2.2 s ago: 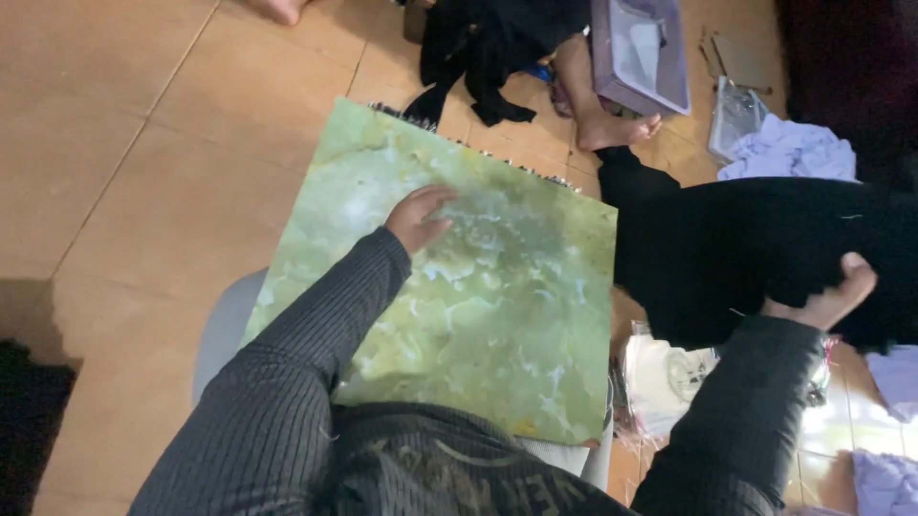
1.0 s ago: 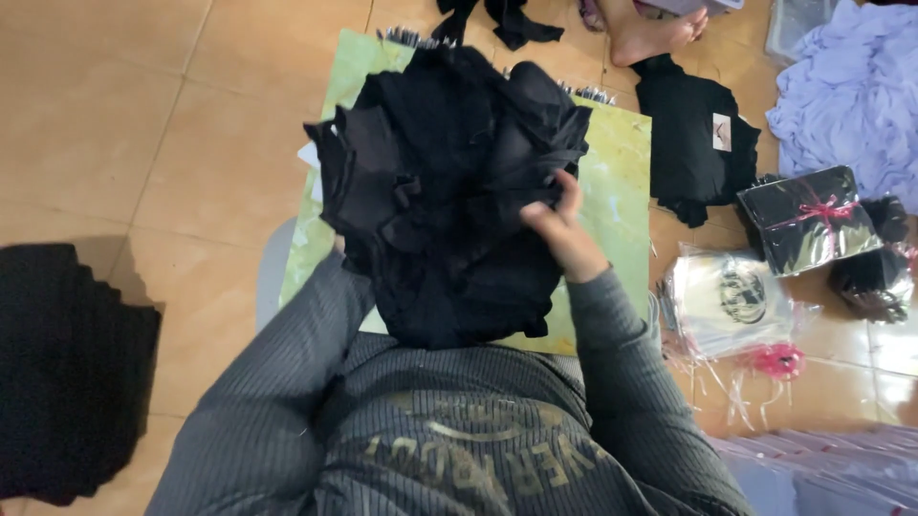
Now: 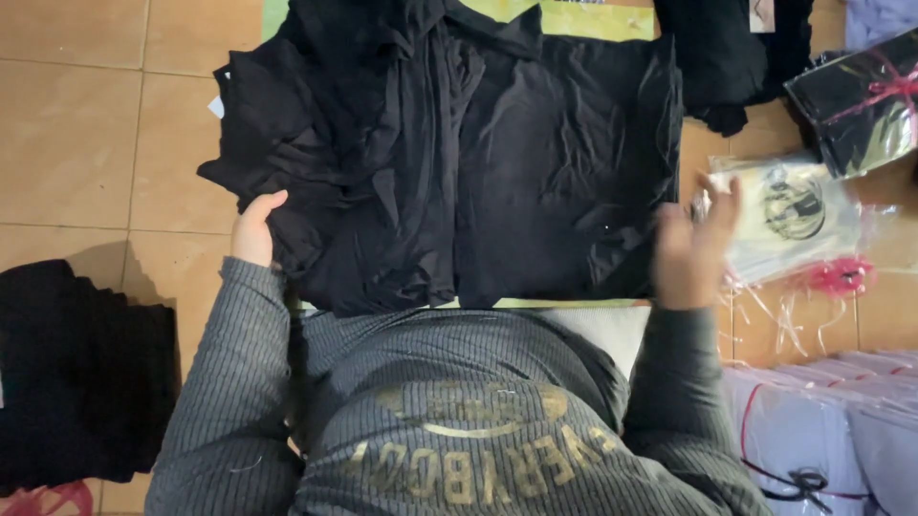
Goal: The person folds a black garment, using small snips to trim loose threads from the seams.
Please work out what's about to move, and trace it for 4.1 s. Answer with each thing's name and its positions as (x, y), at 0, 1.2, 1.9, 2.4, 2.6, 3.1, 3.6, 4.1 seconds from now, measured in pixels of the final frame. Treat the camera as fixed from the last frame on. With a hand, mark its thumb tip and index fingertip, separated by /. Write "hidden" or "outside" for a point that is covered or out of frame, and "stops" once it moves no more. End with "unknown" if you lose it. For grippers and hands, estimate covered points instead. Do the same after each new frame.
stack of black long-sleeved garments: (452, 158) (451, 168) (463, 163) (470, 158) (474, 159) (484, 159) (466, 175) (463, 186)
left hand: (289, 193)/(282, 186) (298, 211)/(230, 188) (400, 237)/(385, 182) (358, 226)/(339, 211) (383, 234)/(368, 225) (462, 190)/(405, 80) outside (439, 124)/(388, 36)
right hand: (668, 212)/(702, 180) (640, 214)/(676, 191) (476, 280)/(438, 276) (412, 258)/(349, 186) (403, 232)/(360, 166) (444, 136)/(444, 119) (534, 77)/(535, 58) (475, 88)/(469, 69)

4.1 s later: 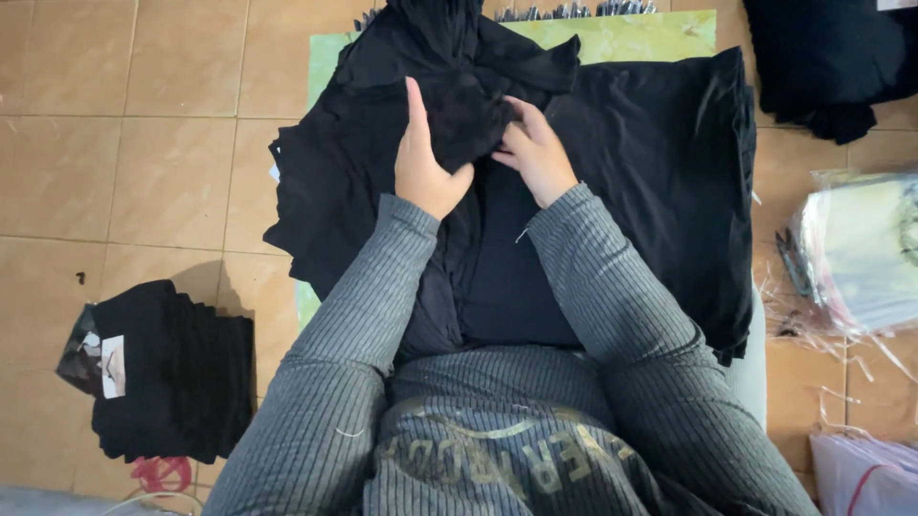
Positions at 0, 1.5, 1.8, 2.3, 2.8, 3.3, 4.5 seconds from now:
stack of black long-sleeved garments: (509, 208) (511, 212) (511, 198) (511, 198) (522, 193) (487, 185) (498, 191)
small blue-handled thread snips: (792, 261) (792, 261) (792, 261) (792, 261) (792, 261) (792, 261) outside
left hand: (466, 157)/(407, 81) (241, 446)/(238, 443) (300, 317)/(290, 302) (314, 232)/(314, 236) (339, 208)/(328, 206) (311, 219)/(309, 225) (310, 238)/(317, 253)
right hand: (501, 120)/(499, 99) (485, 129)/(463, 122) (461, 157)/(449, 153) (499, 142)/(487, 142) (512, 166)/(508, 152) outside/(908, 269) outside

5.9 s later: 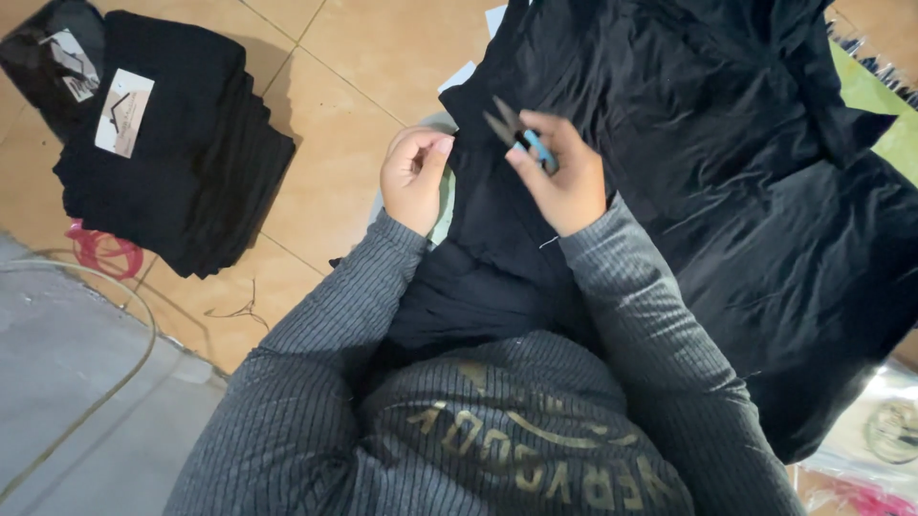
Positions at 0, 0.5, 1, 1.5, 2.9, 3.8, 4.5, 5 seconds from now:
stack of black long-sleeved garments: (660, 186) (643, 155) (642, 155) (635, 143) (642, 167) (672, 172) (670, 161) (655, 172)
small blue-handled thread snips: (522, 138) (459, 138) (453, 142) (522, 75) (876, 182) (863, 78) (850, 64) (845, 70)
left hand: (449, 139)/(451, 137) (420, 131)/(425, 132) (410, 129)/(417, 130) (414, 152)/(410, 128) (520, 76)/(521, 5) (804, 71)/(821, 34) (798, 51)/(810, 35) (800, 52)/(800, 45)
right hand: (510, 152)/(525, 116) (470, 156)/(478, 131) (466, 154)/(471, 130) (522, 91)/(529, 71) (916, 155)/(892, 149) (831, 64)/(846, 64) (815, 49)/(838, 37) (827, 66)/(835, 49)

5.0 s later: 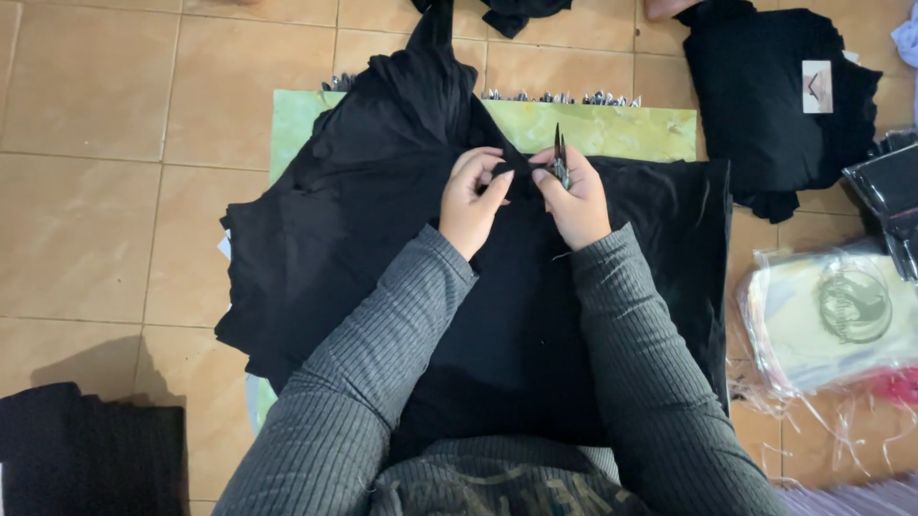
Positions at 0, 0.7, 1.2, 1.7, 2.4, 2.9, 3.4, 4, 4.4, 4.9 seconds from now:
small blue-handled thread snips: (559, 162) (578, 154) (570, 159) (562, 178) (542, 180) stops
left hand: (511, 174)/(510, 167) (505, 170)/(507, 153) (495, 166)/(506, 163) (498, 166)/(511, 181) (485, 156)/(501, 166) (492, 160)/(505, 174) stops
right hand: (538, 171)/(535, 159) (539, 169)/(547, 155) (547, 173)/(540, 160) (526, 168)/(532, 173) (525, 186)/(536, 162) stops

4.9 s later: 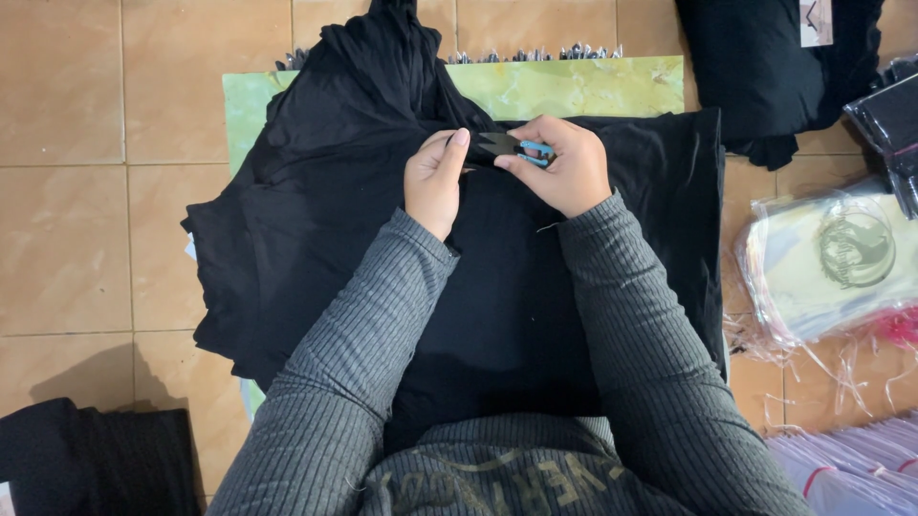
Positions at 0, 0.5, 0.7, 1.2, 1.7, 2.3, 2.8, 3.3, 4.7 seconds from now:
small blue-handled thread snips: (518, 148) (519, 148) (516, 149) (536, 148) (540, 149) (546, 141) (522, 147) (539, 138) (506, 140)
left hand: (465, 135)/(481, 150) (461, 132)/(477, 153) (460, 134)/(477, 153) (477, 141)/(484, 136) (474, 139)/(484, 149) (488, 158)/(478, 143) (478, 149)/(480, 147) (489, 149)/(480, 133) (463, 129)/(468, 143)
right hand: (502, 154)/(515, 136) (502, 154)/(516, 134) (500, 155)/(514, 135) (501, 149)/(509, 131) (508, 138)/(511, 132) (505, 149)/(511, 138) (487, 158)/(492, 141) (505, 139)/(507, 140) (491, 149)/(503, 129)

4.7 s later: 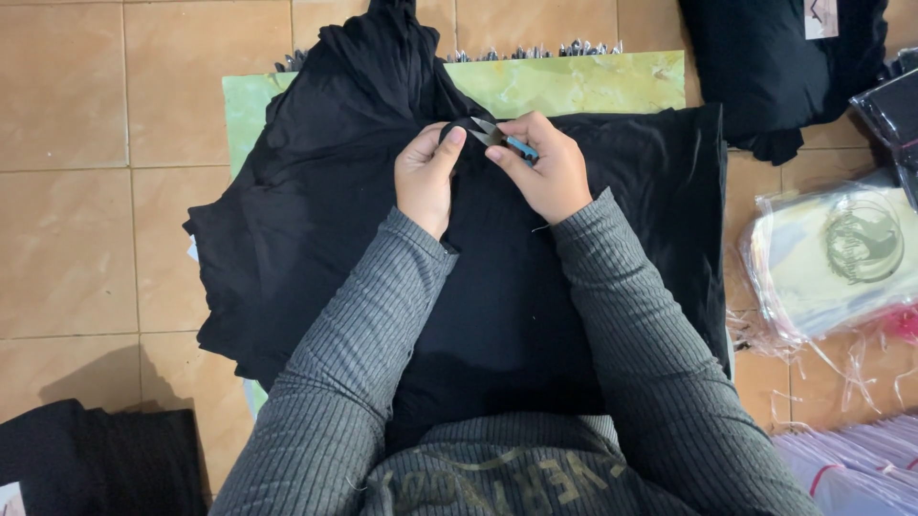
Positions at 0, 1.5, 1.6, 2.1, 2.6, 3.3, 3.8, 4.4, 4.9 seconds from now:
small blue-handled thread snips: (505, 139) (532, 146) (532, 148) (551, 132) (549, 129) (537, 133) (533, 130) (509, 142) (513, 144)
left hand: (462, 129)/(467, 142) (480, 138)/(482, 141) (491, 145)/(491, 144) (464, 130)/(474, 120) (465, 127)/(486, 131) (469, 136)/(486, 131) (465, 132)/(474, 127) (470, 135)/(474, 129) (475, 136)/(480, 137)
right hand: (491, 148)/(502, 128) (497, 148)/(507, 116) (501, 140)/(505, 130) (510, 134)/(520, 110) (526, 120)/(525, 126) (504, 137)/(503, 135) (516, 134)/(523, 115) (494, 152)/(505, 132) (496, 150)/(507, 135)

